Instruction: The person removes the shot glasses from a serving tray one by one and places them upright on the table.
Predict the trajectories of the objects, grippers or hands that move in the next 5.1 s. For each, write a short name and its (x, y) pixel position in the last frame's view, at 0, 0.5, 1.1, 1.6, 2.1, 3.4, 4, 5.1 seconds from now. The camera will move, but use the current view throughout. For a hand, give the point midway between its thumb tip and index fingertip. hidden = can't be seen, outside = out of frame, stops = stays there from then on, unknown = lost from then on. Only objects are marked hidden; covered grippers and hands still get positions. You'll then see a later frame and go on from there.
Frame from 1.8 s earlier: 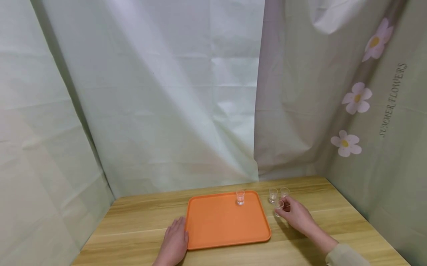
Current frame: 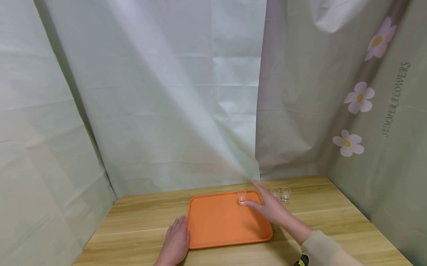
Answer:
clear shot glass: (242, 197) (242, 197) (242, 197) (242, 197) (242, 196) (258, 194) (273, 195) (294, 191)
right hand: (241, 190) (233, 193) (233, 194) (235, 193) (233, 198) (248, 195) (262, 194) (284, 192)

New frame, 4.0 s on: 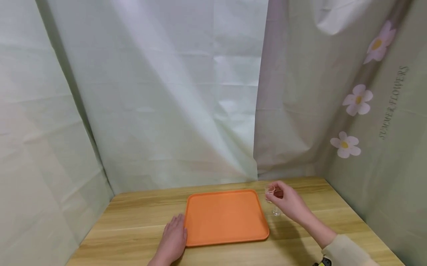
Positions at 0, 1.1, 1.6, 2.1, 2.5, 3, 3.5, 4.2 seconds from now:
clear shot glass: (270, 194) (292, 191) (295, 202) (292, 205) (291, 206) (290, 207) (289, 208) hidden
right hand: (260, 193) (282, 192) (286, 201) (283, 204) (282, 205) (282, 205) (281, 198) (268, 199)

